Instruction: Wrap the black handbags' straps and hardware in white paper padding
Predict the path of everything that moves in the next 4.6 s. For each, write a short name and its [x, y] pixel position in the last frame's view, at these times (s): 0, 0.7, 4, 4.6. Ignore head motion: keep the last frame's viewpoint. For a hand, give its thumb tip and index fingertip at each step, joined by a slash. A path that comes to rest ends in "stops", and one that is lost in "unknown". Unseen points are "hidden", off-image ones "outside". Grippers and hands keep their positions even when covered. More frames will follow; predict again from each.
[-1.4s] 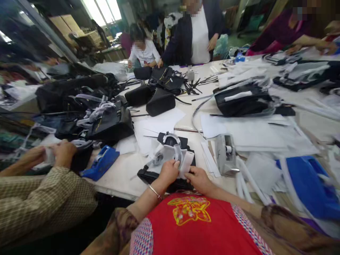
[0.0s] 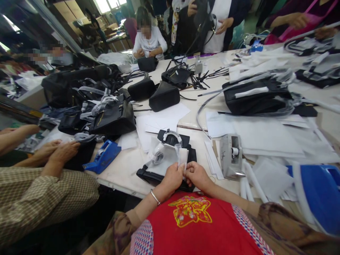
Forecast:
brown cardboard strip: hidden [216, 145] hidden [205, 141]
right hand: [183, 172]/[186, 169] [213, 159]/[212, 155] unknown

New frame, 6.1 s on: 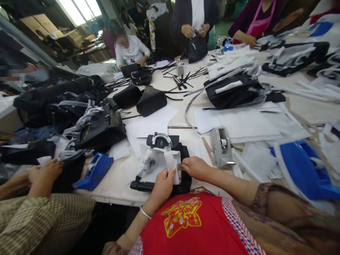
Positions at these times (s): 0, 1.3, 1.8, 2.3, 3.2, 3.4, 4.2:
white padding strip: [175, 165] [177, 168] [176, 169] [174, 171] [176, 169] [176, 168] [177, 175]
brown cardboard strip: [180, 171] [177, 182] hidden hidden [167, 172] [167, 172] [176, 172]
left hand: [175, 168]/[178, 171] [178, 173]/[177, 177] [100, 133]/[110, 133] unknown
right hand: [183, 166]/[185, 170] [170, 169]/[170, 167] [143, 149]/[138, 146] [176, 175]/[169, 170] [180, 170]/[178, 173] [194, 180]/[180, 167] [172, 172]/[172, 174]

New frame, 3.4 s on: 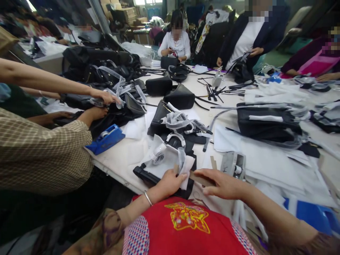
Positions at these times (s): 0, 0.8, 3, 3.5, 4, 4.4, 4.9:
white padding strip: [186, 171] [185, 179] [187, 171] [184, 179] [184, 177] [184, 178] [185, 175]
brown cardboard strip: [176, 171] [185, 175] [180, 168] hidden hidden hidden hidden
right hand: [205, 192]/[193, 173] [183, 173]/[182, 175] [201, 182]/[195, 171] [185, 173]/[184, 173] [183, 175]/[186, 176] [188, 180]/[182, 177] [192, 183]/[183, 174]

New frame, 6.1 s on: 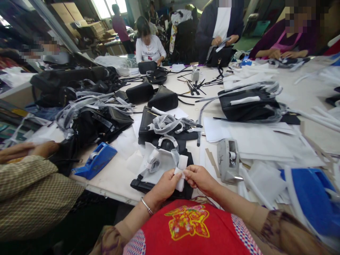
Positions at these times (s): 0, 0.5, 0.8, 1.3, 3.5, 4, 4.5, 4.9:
left hand: [182, 173]/[184, 178] [184, 171]/[185, 174] [185, 172]/[185, 173] [184, 172]/[184, 175] [124, 161]/[136, 168] unknown
right hand: [184, 170]/[187, 177] [210, 164]/[206, 162] [237, 169]/[237, 172] [242, 186]/[240, 192] unknown

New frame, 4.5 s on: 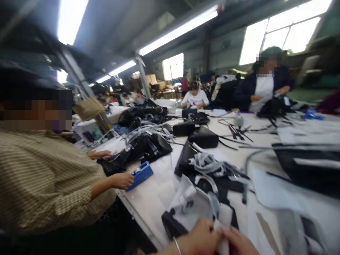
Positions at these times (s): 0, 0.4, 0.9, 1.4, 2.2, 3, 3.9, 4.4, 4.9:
black handbag: [198, 211] [198, 211] [199, 214] [200, 217] [228, 242] [219, 238] [223, 238] [225, 237] [224, 234]
white padding strip: [223, 227] [225, 221] [227, 219] [226, 219] outside hidden hidden hidden hidden
left hand: [220, 217]/[221, 219] [228, 225]/[226, 230] [217, 221]/[217, 215] [193, 191]/[191, 196] [206, 217]/[207, 214] [188, 198]/[187, 196] [204, 209]/[198, 208] [200, 194]/[199, 198] [199, 190]/[201, 199]
right hand: [219, 223]/[212, 219] [220, 218]/[219, 216] [224, 216]/[223, 216] [219, 213]/[217, 207] [264, 254]/[254, 241] [244, 225]/[243, 209] [243, 231]/[243, 237] [254, 236]/[258, 240] unknown

